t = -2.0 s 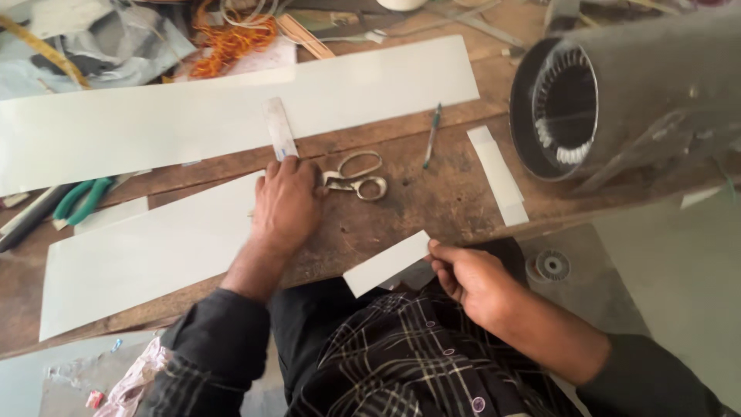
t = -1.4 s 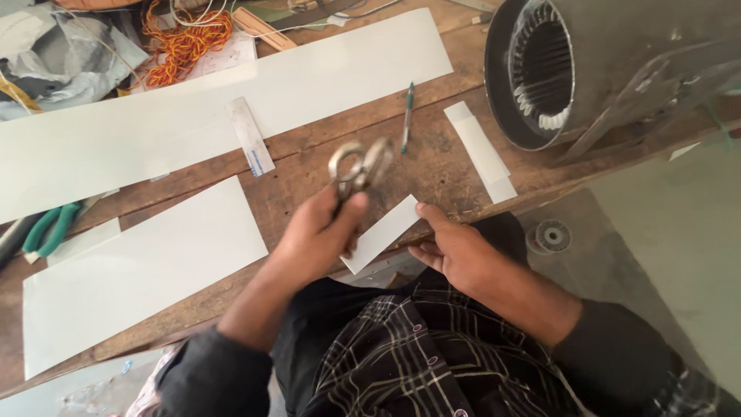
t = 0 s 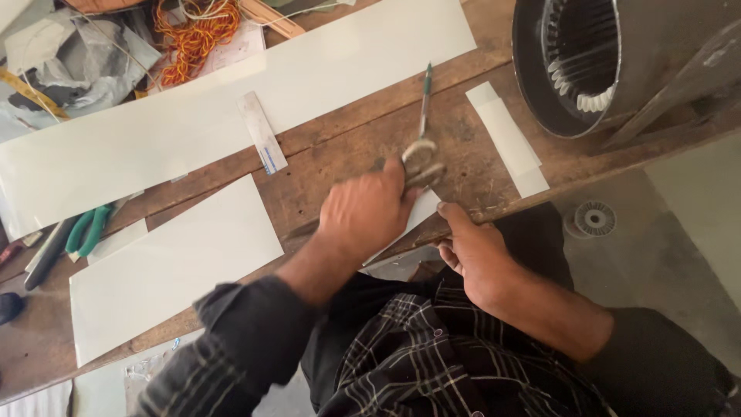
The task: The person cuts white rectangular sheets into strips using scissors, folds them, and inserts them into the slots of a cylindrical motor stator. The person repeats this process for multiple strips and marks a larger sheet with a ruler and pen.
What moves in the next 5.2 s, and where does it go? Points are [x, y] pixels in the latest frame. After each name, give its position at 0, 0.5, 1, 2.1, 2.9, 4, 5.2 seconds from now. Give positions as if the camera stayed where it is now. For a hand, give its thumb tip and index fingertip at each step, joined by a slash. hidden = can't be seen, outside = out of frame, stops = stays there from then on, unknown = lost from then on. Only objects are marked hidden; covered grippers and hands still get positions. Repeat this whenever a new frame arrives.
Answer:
metal scissors: [394, 185] [401, 181] [406, 184] [378, 205] [353, 216] [345, 208] [369, 157]
small white strip: [405, 225] [406, 228] [408, 238] [406, 218] [419, 188] [417, 192] [421, 200]
left hand: [420, 196]/[393, 188] [425, 193]/[400, 184] [423, 193]/[394, 183] [390, 215]/[373, 198] [365, 222]/[344, 217] [356, 209]/[336, 211] [382, 164]/[363, 157]
right hand: [446, 210]/[442, 221] [446, 209]/[442, 221] [450, 211]/[445, 220] [446, 203]/[434, 217] [398, 223]/[392, 235] [382, 228]/[386, 243] [448, 214]/[449, 230]

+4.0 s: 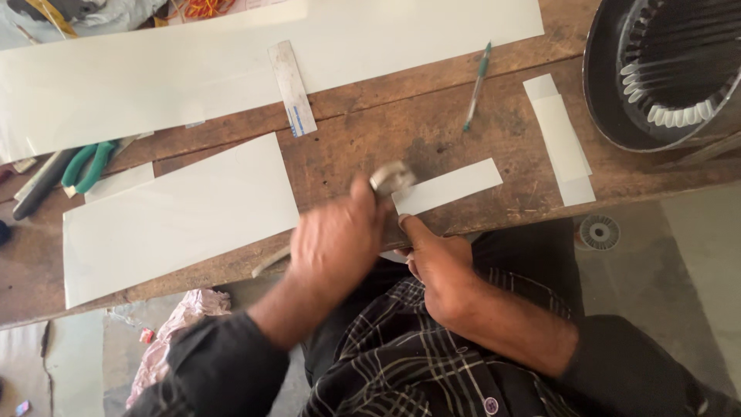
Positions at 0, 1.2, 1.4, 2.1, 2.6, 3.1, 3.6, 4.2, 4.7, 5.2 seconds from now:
metal scissors: [373, 195] [404, 142] [455, 130] [390, 197] [385, 183] [376, 183] [346, 201] [445, 185] [452, 185] [429, 169]
small white strip: [447, 188] [448, 197] [458, 196] [462, 193] [460, 193] [457, 194] [426, 209] [445, 206] [437, 238] [425, 229]
green pen: [477, 87] [477, 87] [487, 76] [551, 84] stops
left hand: [384, 197]/[361, 195] [418, 153]/[398, 142] [494, 156]/[467, 127] [392, 208]/[374, 200] [389, 200]/[371, 193] [391, 188]/[365, 170] [387, 214]/[339, 194] [462, 198]/[436, 181] [463, 194]/[441, 180] [454, 177]/[424, 169]
right hand: [404, 220]/[405, 236] [474, 216]/[471, 231] [433, 222]/[429, 233] [420, 217]/[414, 227] [419, 215]/[413, 232] [418, 219]/[412, 235] [477, 211]/[468, 221] [470, 209]/[461, 223] stops

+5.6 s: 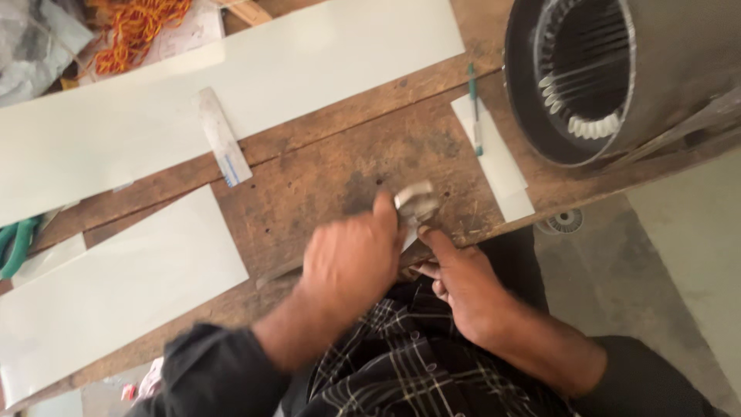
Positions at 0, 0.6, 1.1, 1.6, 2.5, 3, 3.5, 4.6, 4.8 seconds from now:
metal scissors: [396, 214] [292, 179] stops
small white strip: [404, 242] [391, 240] [407, 299] [413, 275] [523, 120] [503, 122] [503, 121] [538, 111] [544, 109]
left hand: [405, 221]/[379, 203] [374, 246]/[360, 213] [401, 287]/[396, 276] [408, 299]/[404, 254] [542, 119]/[535, 96] [557, 111]/[549, 103] [560, 106]/[554, 91] [551, 96]/[562, 74] [542, 131]/[517, 104]
right hand: [426, 232]/[415, 248] [426, 230]/[413, 249] [429, 274]/[421, 280] [431, 261]/[427, 260] outside outside outside outside outside

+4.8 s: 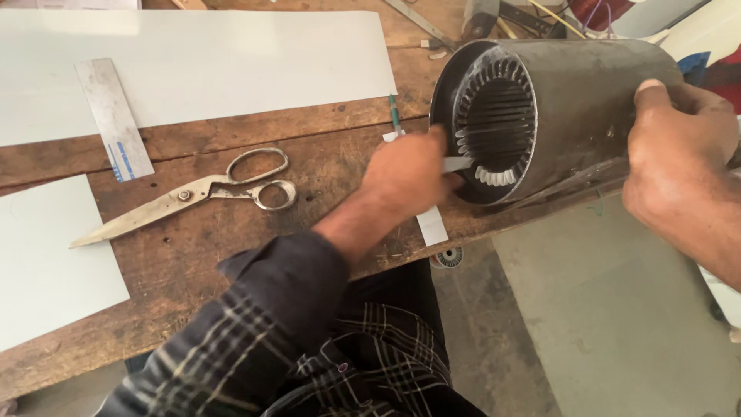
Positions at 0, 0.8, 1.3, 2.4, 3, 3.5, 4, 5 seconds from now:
small white strip: [453, 164] [448, 162] [456, 162] [466, 157] [464, 162] stops
small white strip: [428, 220] [428, 220] [428, 220] [428, 220] [428, 220] [410, 239] [368, 356] [329, 342]
green pen: [396, 119] [376, 128] [347, 136] stops
left hand: [448, 182]/[430, 156] [454, 175]/[437, 157] [451, 173]/[443, 156] [453, 166]/[457, 163] [423, 227]/[414, 210] [382, 249]/[381, 244] [290, 289]/[295, 288] [285, 287]/[290, 283]
right hand: [653, 94]/[643, 98] [655, 108]/[638, 116] [656, 97]/[637, 108] [650, 113]/[658, 129] [643, 88]/[650, 107] [713, 141]/[682, 143] [357, 254]/[341, 265] [307, 286]/[302, 284]

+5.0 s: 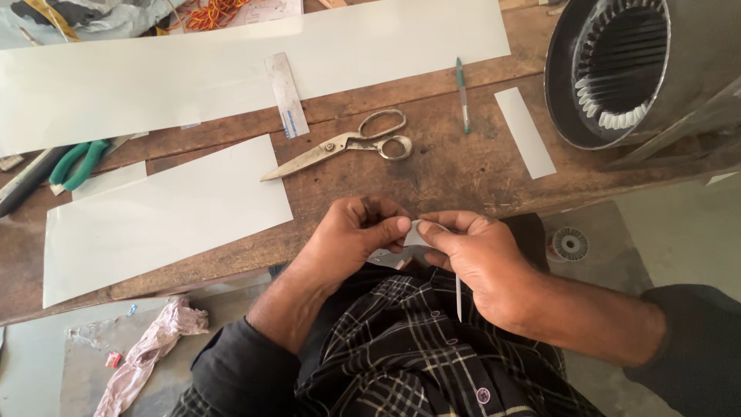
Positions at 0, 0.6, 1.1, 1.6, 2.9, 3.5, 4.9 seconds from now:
small white strip: [446, 261] [451, 255] [452, 253] [449, 247] [451, 236] [449, 230] [438, 238]
left hand: [406, 223]/[410, 223] [406, 208]/[394, 208] [400, 214]/[393, 211] [402, 203]/[391, 199] [407, 209]/[398, 206] [407, 202]/[392, 206] [401, 208]/[392, 210]
right hand: [424, 228]/[420, 229] [417, 220]/[413, 221] [414, 221]/[407, 223] [413, 219]/[405, 219] [424, 210]/[417, 209] [428, 203]/[419, 203] [419, 213]/[409, 214]

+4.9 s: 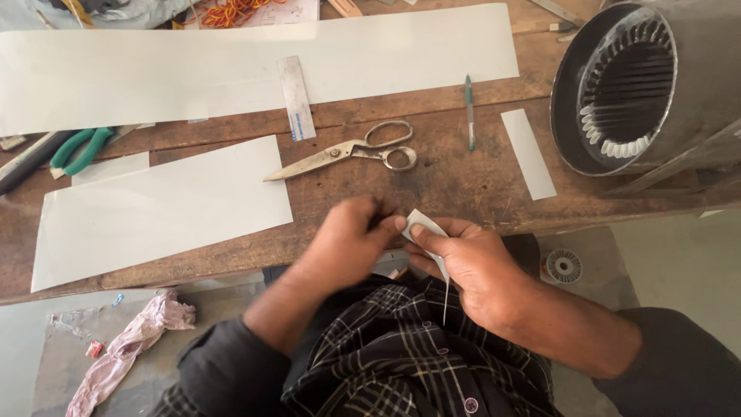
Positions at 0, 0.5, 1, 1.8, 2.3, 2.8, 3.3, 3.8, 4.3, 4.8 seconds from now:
small white strip: [439, 257] [432, 256] [442, 211] [441, 251] [442, 258] [443, 258] [444, 256] [439, 256] stops
left hand: [402, 222]/[392, 223] [400, 199]/[392, 199] [386, 232]/[384, 232] [408, 213]/[397, 205] [403, 218]/[405, 221] [409, 212]/[401, 209] [409, 215]/[408, 218] [404, 214]/[395, 212] [401, 220]/[390, 221] [401, 218]/[392, 218]
right hand: [419, 229]/[408, 228] [410, 234]/[405, 239] [443, 190]/[442, 196] [422, 214]/[413, 219] [418, 227]/[415, 230] [419, 225]/[410, 227] [419, 221]/[412, 225] [416, 225]/[406, 226] stops

